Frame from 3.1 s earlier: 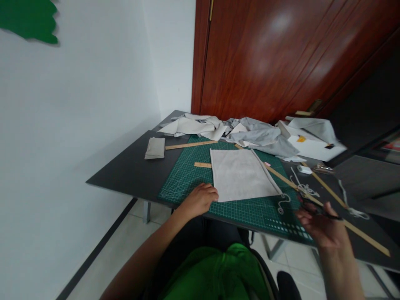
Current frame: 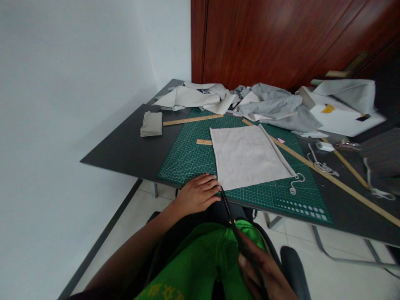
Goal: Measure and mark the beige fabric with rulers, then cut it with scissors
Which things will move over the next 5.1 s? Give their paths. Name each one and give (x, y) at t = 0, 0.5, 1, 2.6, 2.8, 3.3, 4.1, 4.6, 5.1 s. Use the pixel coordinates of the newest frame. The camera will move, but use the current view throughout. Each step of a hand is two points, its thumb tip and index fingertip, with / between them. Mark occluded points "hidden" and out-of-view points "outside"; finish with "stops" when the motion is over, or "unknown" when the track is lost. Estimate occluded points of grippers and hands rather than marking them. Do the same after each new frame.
black tailor scissors: (236, 231) (236, 230) (233, 224) (232, 223) (232, 223) (234, 223) (231, 218) stops
left hand: (221, 199)/(222, 190) (221, 199)/(222, 190) (221, 200)/(222, 191) (217, 191)/(219, 185) stops
right hand: (241, 254)/(230, 232) (245, 251)/(237, 234) (238, 240)/(230, 223) (240, 244)/(228, 225) (237, 243)/(228, 226) (243, 239)/(234, 225) (238, 233)/(228, 218) stops

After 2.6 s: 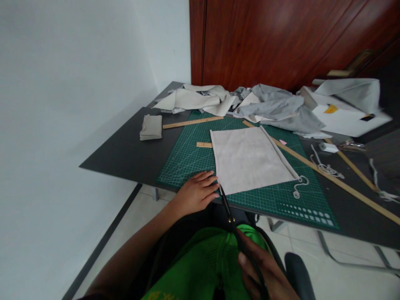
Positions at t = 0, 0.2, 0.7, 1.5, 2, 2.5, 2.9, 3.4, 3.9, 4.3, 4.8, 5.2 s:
left hand: (218, 196)/(220, 189) (218, 195)/(220, 188) (218, 196)/(219, 188) (219, 195)/(220, 188) (219, 197)/(220, 188) (219, 197)/(220, 189) (222, 197)/(223, 175) (217, 193)/(221, 181) (218, 193)/(222, 178) (215, 190)/(221, 182) stops
right hand: (242, 253)/(230, 231) (240, 252)/(230, 232) (245, 248)/(236, 231) (240, 240)/(230, 224) (240, 241)/(230, 225) (238, 242)/(230, 225) (241, 241)/(231, 224) (241, 242)/(229, 229) (244, 244)/(233, 229) (244, 245)/(232, 231) (246, 244)/(232, 233) (250, 246)/(239, 243)

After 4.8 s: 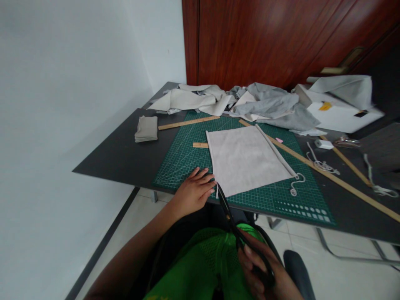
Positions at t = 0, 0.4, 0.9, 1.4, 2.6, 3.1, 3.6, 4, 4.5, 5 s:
left hand: (212, 190)/(217, 184) (212, 190)/(217, 184) (212, 189)/(218, 184) (213, 190)/(218, 184) (214, 182)/(218, 181) (211, 183)/(218, 186) (212, 183)/(216, 186) (212, 184)/(217, 187) (214, 186)/(220, 184) (214, 188)/(219, 189)
right hand: (245, 245)/(231, 234) (248, 247)/(237, 244) (247, 246)/(233, 235) (250, 245)/(236, 234) (250, 244)/(235, 230) (244, 233)/(233, 222) (234, 234)/(228, 221) (240, 236)/(230, 224) (250, 249)/(235, 236) (243, 243)/(233, 230)

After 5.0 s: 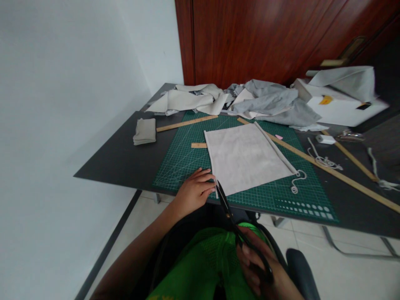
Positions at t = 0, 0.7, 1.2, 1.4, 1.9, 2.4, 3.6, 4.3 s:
left hand: (213, 189)/(219, 189) (214, 188)/(220, 188) (215, 190)/(221, 188) (216, 190)/(220, 188) (215, 190)/(220, 189) (216, 190)/(219, 189) (211, 184)/(216, 179) (210, 184)/(216, 179)
right hand: (242, 243)/(234, 230) (233, 237)/(229, 224) (231, 237)/(229, 224) (230, 238)/(229, 224) (229, 238)/(228, 224) (229, 239)/(228, 224) (234, 239)/(228, 224) (239, 231)/(232, 223)

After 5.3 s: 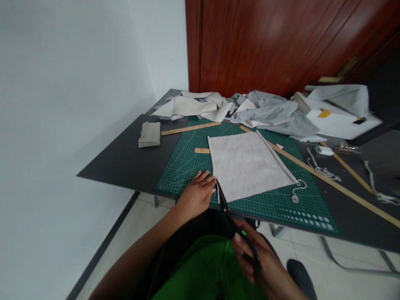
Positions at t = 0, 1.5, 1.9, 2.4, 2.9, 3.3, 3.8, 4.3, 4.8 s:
black tailor scissors: (231, 221) (230, 215) (229, 214) (228, 214) (228, 214) (229, 215) (230, 213) (228, 208) (227, 208)
left hand: (213, 189)/(219, 184) (215, 191)/(219, 181) (215, 191)/(219, 182) (214, 181)/(221, 167) (208, 179)/(217, 176) stops
right hand: (235, 232)/(228, 222) (234, 223)/(227, 215) (233, 223)/(226, 214) (235, 225)/(226, 215) (233, 226)/(227, 217) (234, 225)/(228, 216) (238, 223)/(230, 217) (236, 215)/(228, 210) (232, 214)/(226, 210)

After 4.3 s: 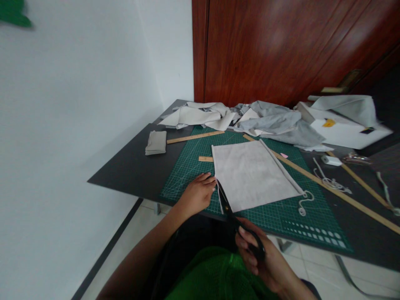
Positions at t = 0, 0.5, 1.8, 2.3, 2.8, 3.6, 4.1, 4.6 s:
black tailor scissors: (233, 218) (231, 219) (248, 227) (286, 222) (277, 251) (257, 258) (250, 250) (250, 250)
beige fabric drawstring bag: (252, 174) (252, 174) (252, 174) (260, 185) (267, 196) stops
left hand: (212, 189)/(220, 185) (212, 189)/(219, 184) (217, 190)/(221, 181) (225, 210)/(228, 202) (232, 217)/(236, 204) (224, 215)/(228, 207) stops
right hand: (240, 227)/(233, 221) (237, 226)/(230, 220) (265, 243)/(249, 230) (297, 231)/(290, 235) (294, 278)/(278, 259) (279, 289)/(260, 268) (264, 274)/(250, 255) (263, 272)/(250, 254)

